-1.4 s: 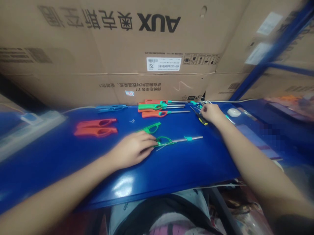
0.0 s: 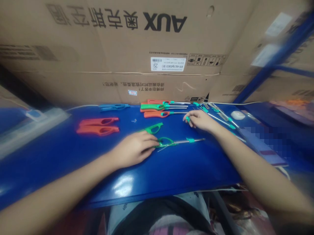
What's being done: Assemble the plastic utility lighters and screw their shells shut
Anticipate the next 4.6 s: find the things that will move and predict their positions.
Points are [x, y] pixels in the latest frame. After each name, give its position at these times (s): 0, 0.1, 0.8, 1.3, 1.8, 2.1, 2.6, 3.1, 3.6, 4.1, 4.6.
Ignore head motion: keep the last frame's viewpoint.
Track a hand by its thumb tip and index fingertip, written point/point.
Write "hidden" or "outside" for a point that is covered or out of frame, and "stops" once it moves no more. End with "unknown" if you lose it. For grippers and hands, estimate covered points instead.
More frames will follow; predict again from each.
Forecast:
green lighter body with metal nozzle: [167, 143] [167, 143] [164, 145] [162, 145] [161, 146] [161, 146] [161, 146] [162, 145] [167, 142] stops
small teal trigger piece: [188, 119] [181, 124] [167, 138] [162, 143] [161, 144] [161, 144] [161, 144] [162, 144] stops
right hand: [190, 119]/[185, 121] [183, 126]/[178, 126] [172, 140]/[173, 140] [168, 144]/[169, 146] [167, 146]/[169, 148] [167, 145]/[170, 147] [169, 146]/[168, 148] [170, 146]/[169, 147] [186, 119]/[181, 118] [211, 117]/[202, 113] [217, 116]/[213, 109]

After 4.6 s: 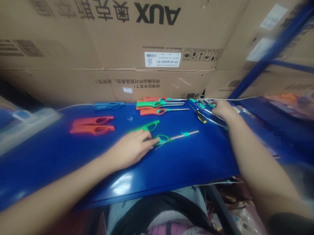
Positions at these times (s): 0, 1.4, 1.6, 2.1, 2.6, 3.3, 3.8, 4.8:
green lighter body with metal nozzle: [165, 140] [160, 142] [162, 141] [159, 142] stops
small piezo igniter with wire: hidden [159, 139] [155, 137] [153, 140] [152, 141] stops
left hand: [152, 146]/[159, 141] [158, 146]/[160, 142] [154, 143]/[154, 140] [152, 147]/[152, 142] stops
right hand: [213, 112]/[210, 105] [161, 143]/[158, 138] [165, 145]/[160, 139] [164, 143]/[164, 143] [159, 142]/[162, 141] stops

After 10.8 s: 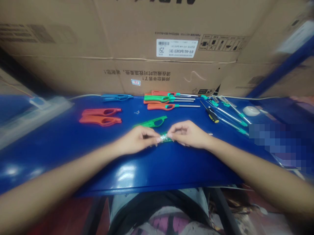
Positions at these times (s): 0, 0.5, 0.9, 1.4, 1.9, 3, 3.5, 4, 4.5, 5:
left hand: [161, 141]/[163, 143] [162, 140]/[162, 142] [162, 140]/[163, 142] [162, 139]/[163, 141] [162, 140]/[163, 141] [162, 139]/[163, 140] [155, 141]/[157, 140] [156, 141]/[158, 139] [156, 141]/[157, 141] [156, 140]/[157, 138]
right hand: [165, 138]/[169, 138] [166, 135]/[170, 136] [165, 137]/[170, 137] [165, 136]/[170, 136] [165, 136]/[171, 136] [164, 134]/[170, 135] [168, 129]/[166, 131] stops

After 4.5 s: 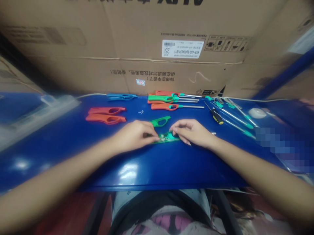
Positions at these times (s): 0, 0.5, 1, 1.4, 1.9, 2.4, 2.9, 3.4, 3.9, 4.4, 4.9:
left hand: [159, 140]/[160, 140] [160, 139]/[161, 138] [159, 141]/[161, 139] [159, 142]/[161, 139] [156, 140]/[160, 139] [156, 140]/[160, 140] [157, 142]/[162, 137] [157, 140]/[171, 138] stops
right hand: [171, 130]/[170, 132] [171, 130]/[170, 132] [170, 132]/[170, 134] [173, 141]/[165, 138] [174, 141]/[166, 135] [175, 141]/[167, 136] [176, 138]/[175, 137] [176, 137]/[174, 138] [176, 137]/[174, 138] [178, 137]/[174, 138] [176, 136]/[174, 137]

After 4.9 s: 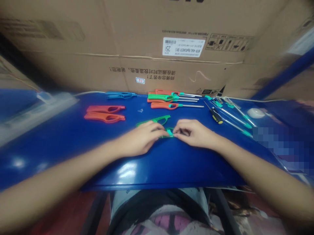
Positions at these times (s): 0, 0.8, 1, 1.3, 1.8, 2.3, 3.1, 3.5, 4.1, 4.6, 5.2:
green lighter shell half: [156, 121] [156, 121] [156, 121] [156, 121] [156, 121] [157, 122] [163, 122] [164, 125] [163, 132] [163, 132] [165, 128]
left hand: [158, 138]/[170, 136] [157, 138]/[169, 136] [157, 138]/[169, 136] [156, 138]/[169, 137] [156, 138]/[170, 136] [140, 129]/[149, 126] [149, 121]/[147, 122] [157, 127]/[156, 123] [154, 138]/[157, 132] [152, 138]/[156, 133] [158, 133]/[156, 133]
right hand: [176, 135]/[174, 136] [180, 134]/[176, 134] [180, 134]/[178, 136] [180, 135]/[177, 136] [182, 126]/[180, 127] [182, 125]/[179, 123] [177, 129]/[171, 117] [175, 131]/[171, 120] [172, 138]/[168, 130] [173, 139]/[168, 130] [176, 131]/[174, 129]

